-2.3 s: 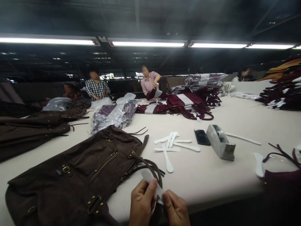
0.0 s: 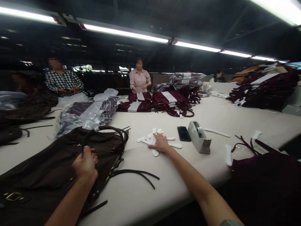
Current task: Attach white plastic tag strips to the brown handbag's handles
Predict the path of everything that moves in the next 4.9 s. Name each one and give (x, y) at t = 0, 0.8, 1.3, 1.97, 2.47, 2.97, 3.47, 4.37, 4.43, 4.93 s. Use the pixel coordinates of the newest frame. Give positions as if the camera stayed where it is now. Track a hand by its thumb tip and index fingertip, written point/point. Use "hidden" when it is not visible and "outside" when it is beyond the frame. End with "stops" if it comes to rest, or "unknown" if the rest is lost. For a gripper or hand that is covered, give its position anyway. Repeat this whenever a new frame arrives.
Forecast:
brown handbag: (59, 169) (29, 205) outside (117, 133) stops
white plastic tag strip: hidden (162, 166) (146, 216) (146, 218) hidden hidden hidden hidden hidden hidden
bunch of white plastic tag strips: (153, 141) (153, 141) (151, 140) (155, 136) (144, 143) (148, 139) (145, 141) (138, 137) (137, 136) (145, 139)
left hand: (90, 146)/(94, 152) (100, 213)/(107, 198) outside/(50, 223) unknown
right hand: (148, 148)/(153, 135) (158, 142)/(156, 139) (157, 144)/(155, 135) (156, 136)/(157, 130) (147, 139)/(144, 140) (147, 138)/(145, 138) (146, 140)/(145, 143) (148, 139)/(144, 142) (151, 137)/(145, 139) (147, 140)/(145, 152)

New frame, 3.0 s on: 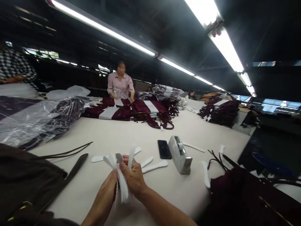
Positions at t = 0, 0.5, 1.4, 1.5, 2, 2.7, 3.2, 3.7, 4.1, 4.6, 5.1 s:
bunch of white plastic tag strips: (120, 176) (116, 176) (109, 174) (106, 173) (116, 172) (120, 167) (120, 166) (121, 166) (118, 171) (116, 173) (113, 175)
left hand: (118, 169)/(123, 165) (124, 181)/(124, 175) (118, 172)/(118, 177) (115, 168)/(115, 178) (115, 179)/(111, 182) (117, 176)/(117, 177) (123, 180)/(119, 182) (124, 179)/(120, 188) (122, 176)/(119, 184) (120, 175)/(119, 187) (119, 177)/(120, 189)
right hand: (120, 164)/(118, 161) (119, 165)/(116, 169) (122, 165)/(115, 167) (125, 161)/(116, 163) (119, 165)/(114, 184) (115, 172)/(113, 165) (118, 170)/(111, 170) (120, 169)/(117, 165) (122, 164)/(117, 163) (123, 166)/(125, 170) (122, 167)/(121, 170)

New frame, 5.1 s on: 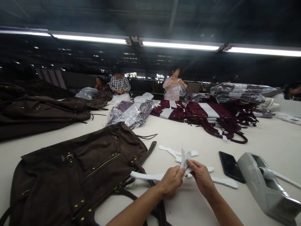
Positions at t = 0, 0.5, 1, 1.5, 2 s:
bunch of white plastic tag strips: (183, 163) (186, 166) (181, 166) (186, 169) (186, 169)

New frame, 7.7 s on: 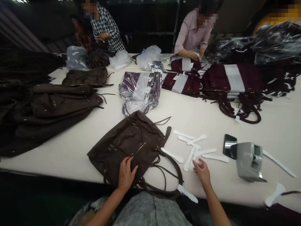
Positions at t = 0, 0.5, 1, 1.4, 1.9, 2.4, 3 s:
brown handbag: (129, 148) (129, 148) (129, 148) (129, 148) (129, 146) (127, 148) (124, 144)
white plastic tag strip: (187, 193) (187, 193) (187, 193) (187, 193) (187, 193) (182, 188) (188, 179)
white plastic tag strip: (172, 155) (172, 155) (172, 149) (197, 154) (200, 179) (191, 197) (194, 180)
left hand: (136, 164)/(133, 157) (137, 179)/(133, 175) (151, 179)/(152, 171) (152, 169)/(155, 163) (146, 164)/(147, 156) (145, 163)/(147, 159) (139, 153)/(141, 150)
right hand: (192, 159)/(198, 157) (188, 155)/(187, 151) (175, 153)/(178, 154) (198, 151)/(199, 156) (199, 168)/(197, 172) (184, 191)/(185, 185) (187, 175)/(190, 179)

